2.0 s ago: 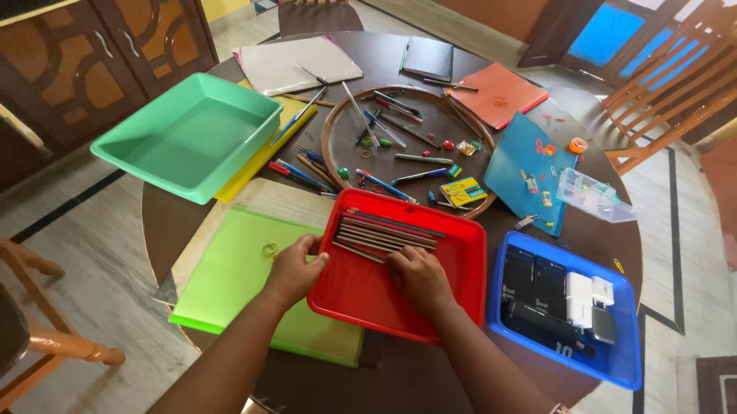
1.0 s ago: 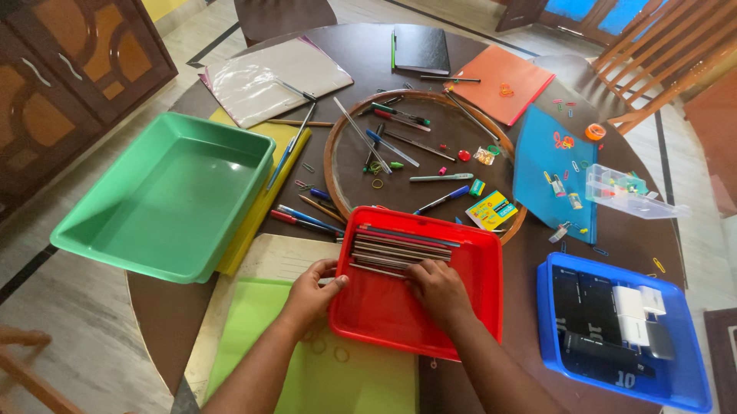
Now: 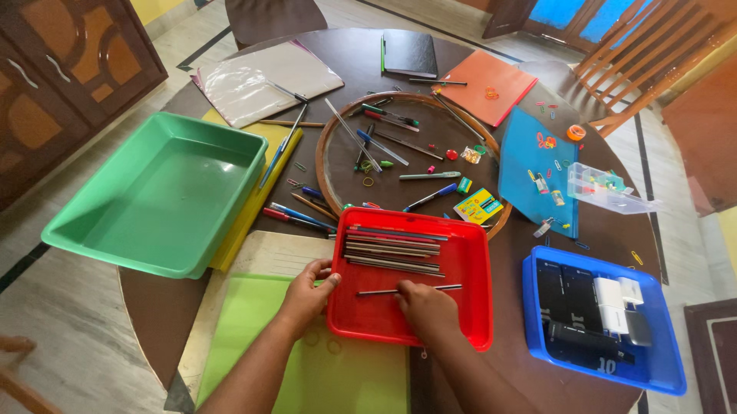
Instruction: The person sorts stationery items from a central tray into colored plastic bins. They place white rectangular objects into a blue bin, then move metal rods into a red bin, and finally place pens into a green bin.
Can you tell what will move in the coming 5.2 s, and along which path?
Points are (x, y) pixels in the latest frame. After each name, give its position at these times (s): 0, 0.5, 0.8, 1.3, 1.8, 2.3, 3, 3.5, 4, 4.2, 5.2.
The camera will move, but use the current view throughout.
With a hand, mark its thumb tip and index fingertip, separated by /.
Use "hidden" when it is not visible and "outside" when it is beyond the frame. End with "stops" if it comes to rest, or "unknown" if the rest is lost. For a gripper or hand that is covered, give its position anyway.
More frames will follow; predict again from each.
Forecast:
red plastic bin: (410, 278) (410, 279) (413, 279) (416, 283) (418, 283) (430, 282) (436, 292) (430, 292) (402, 285) (352, 273) (344, 265)
dark striped pencil: (409, 290) (381, 279) (378, 270) (394, 287) (394, 287) (394, 287) hidden hidden hidden hidden hidden
dark striped pencil: hidden hidden hidden (392, 257) (391, 256) (449, 256) (403, 284) (397, 286) (324, 271) stops
dark striped pencil: (409, 145) (409, 145) (409, 145) (409, 145) (409, 145) (409, 145) (409, 145) (409, 145) (409, 145) (409, 145) (428, 120)
left hand: (337, 275)/(334, 262) (341, 286)/(332, 258) (341, 288)/(335, 262) (344, 295)/(337, 268) (344, 296)/(338, 271) (352, 294)/(346, 272) (358, 301)/(355, 279) (353, 303)/(349, 279) (323, 296)/(319, 271) (275, 289)/(270, 266) (265, 293)/(259, 274)
right hand: (398, 295)/(404, 289) (401, 297)/(406, 284) (399, 282)/(406, 277) (444, 271)/(442, 257) (427, 254)/(436, 254) (501, 249)/(490, 246) (441, 290)/(444, 284) (435, 289)/(443, 283) (440, 235)/(447, 233) (452, 201)/(456, 200) (430, 140)/(430, 130)

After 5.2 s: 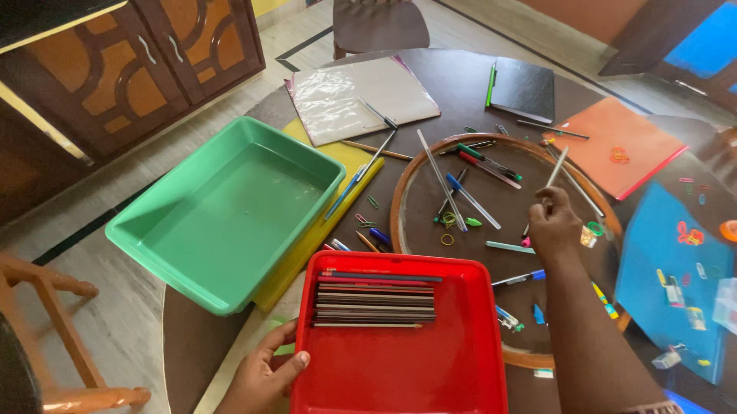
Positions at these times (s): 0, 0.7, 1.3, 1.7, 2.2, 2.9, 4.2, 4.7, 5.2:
red plastic bin: (398, 339) outside outside outside (395, 409) (351, 398) outside outside outside
dark striped pencil: (546, 191) outside outside outside outside hidden hidden hidden hidden
left hand: (304, 353)/(303, 322) (355, 401)/(354, 356) (299, 376)/(299, 331) (289, 378)/(291, 332) (267, 375)/(269, 327) (222, 380)/(237, 350) outside/(411, 393) outside/(417, 380) (364, 344)/(363, 319)
right hand: (536, 208)/(539, 194) (412, 402)/(402, 383) (582, 383)/(584, 371) outside outside/(414, 389) (480, 336)/(484, 323) outside (599, 401)/(605, 385) (525, 297)/(527, 285)

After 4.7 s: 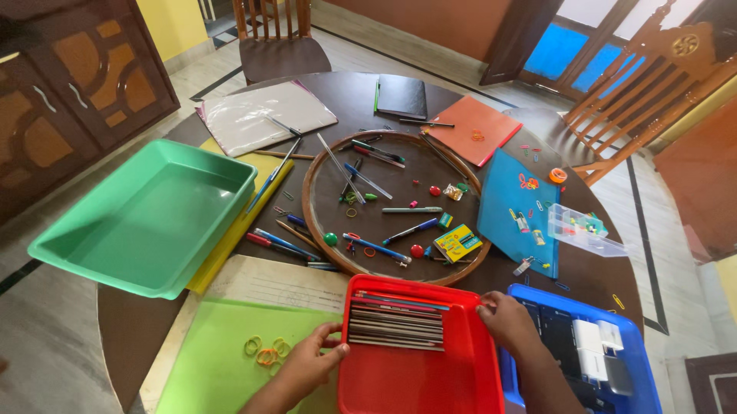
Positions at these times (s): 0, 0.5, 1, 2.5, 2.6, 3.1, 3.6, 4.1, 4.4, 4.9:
red plastic bin: (419, 347) (403, 308) (403, 308) (403, 308) (403, 308) (403, 308) (403, 308) (412, 354) (414, 353) (411, 345)
dark striped pencil: (289, 153) (289, 153) (289, 153) (282, 140) (286, 144) (321, 179) (376, 234) (408, 325) (394, 359) (385, 346)
left hand: (345, 348)/(341, 327) (288, 301)/(286, 285) (258, 316)/(251, 278) (260, 294)/(256, 281) (264, 294)/(260, 286) (264, 298)/(262, 286) (297, 325)/(290, 291) (339, 357)/(331, 336) stops
right hand: (478, 307)/(483, 297) (414, 244)/(415, 236) (298, 239)/(294, 239) (286, 175)/(271, 159) (286, 172)/(271, 159) (270, 153)/(266, 141) (381, 221)/(389, 196) (433, 325)/(433, 320) (430, 363)/(434, 360) (419, 356)/(422, 351)

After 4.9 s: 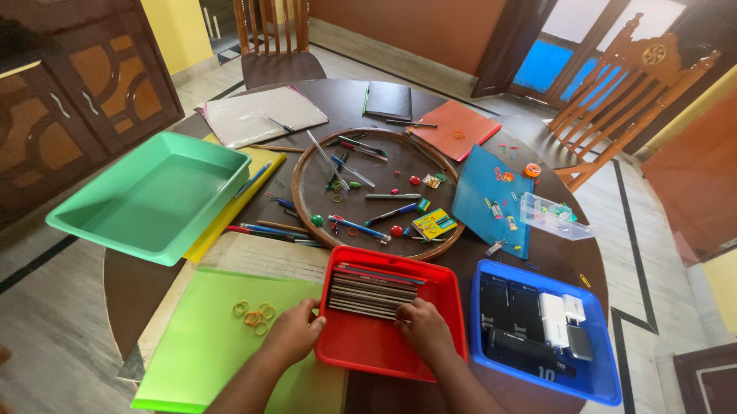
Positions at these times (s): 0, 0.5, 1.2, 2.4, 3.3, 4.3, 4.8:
red plastic bin: (391, 314) (385, 318) (399, 298) stops
dark striped pencil: (366, 312) (378, 321) (388, 319) hidden hidden hidden hidden
left hand: (322, 318)/(315, 301) (346, 313)/(336, 287) (355, 304)/(342, 269) (560, 232)/(537, 198) (567, 179)/(542, 168) (503, 152)/(483, 153) (489, 145)/(473, 153)
right hand: (398, 322)/(400, 318) (414, 326)/(415, 321) (435, 309)/(436, 290) (622, 217)/(619, 181) (601, 150)/(589, 137) (439, 128)/(432, 126) (441, 130)/(432, 130)

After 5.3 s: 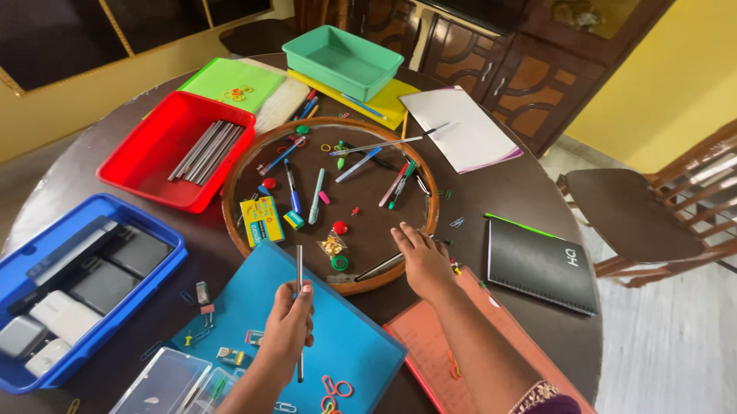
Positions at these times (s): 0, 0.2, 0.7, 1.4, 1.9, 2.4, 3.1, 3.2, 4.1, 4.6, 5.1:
red plastic bin: (179, 151) (179, 151) (179, 151) (179, 151) (179, 151) (179, 151) (179, 151) (179, 151) (179, 151) (211, 137) (220, 111)
dark striped pencil: (299, 313) (283, 317) (187, 292) outside outside outside (158, 22) (175, 26) (261, 117) (258, 120) (258, 103)
dark striped pencil: (381, 267) (380, 266) (346, 246) outside outside (9, 22) (170, 33) (181, 38) (226, 128) (225, 158) (231, 130)
left hand: (305, 291)/(313, 289) (281, 294)/(296, 289) (166, 298)/(187, 273) outside outside outside outside/(145, 1) outside/(165, 5) (234, 106)/(248, 110) (235, 107)/(244, 113) (234, 87)/(245, 90)
right hand: (408, 256)/(395, 236) (409, 255)/(397, 249) (342, 256)/(343, 250) outside outside (5, 27)/(11, 25) (160, 35)/(170, 36) (171, 39)/(181, 41) (205, 125)/(208, 124) (189, 160)/(197, 169) (207, 132)/(209, 140)

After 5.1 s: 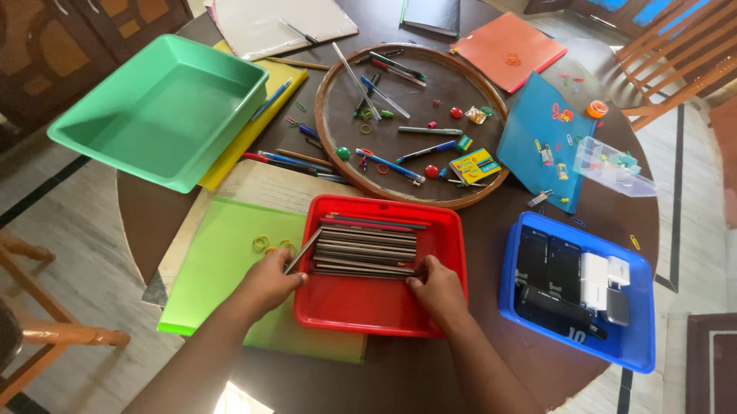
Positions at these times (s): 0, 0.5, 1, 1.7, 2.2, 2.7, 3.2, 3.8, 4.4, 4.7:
red plastic bin: (380, 266) (343, 265) (347, 263) (332, 277) (342, 262) (352, 264) stops
dark striped pencil: (303, 251) (241, 256) (237, 244) (221, 299) (290, 307) (286, 289) (298, 286) stops
dark striped pencil: (364, 274) (327, 276) (320, 271) hidden hidden hidden hidden hidden hidden hidden
dark striped pencil: hidden hidden hidden hidden hidden hidden (336, 259) (336, 253) (422, 227) (419, 250)
left hand: (305, 277)/(294, 267) (265, 277)/(255, 272) (265, 264)/(255, 256) (319, 257)/(328, 249) (289, 242)/(283, 214) (274, 263)/(268, 242) (275, 263)/(269, 245) (275, 264)/(271, 247) (325, 296)/(336, 234) (323, 278)/(325, 231)
right hand: (409, 279)/(420, 270) (370, 276)/(385, 259) (364, 274)/(367, 265) (333, 245)/(331, 224) (382, 282)/(387, 277) (368, 280)/(372, 274) (389, 272)/(386, 260) (374, 251)/(383, 251) (483, 243)/(478, 246) (480, 256)/(473, 258)

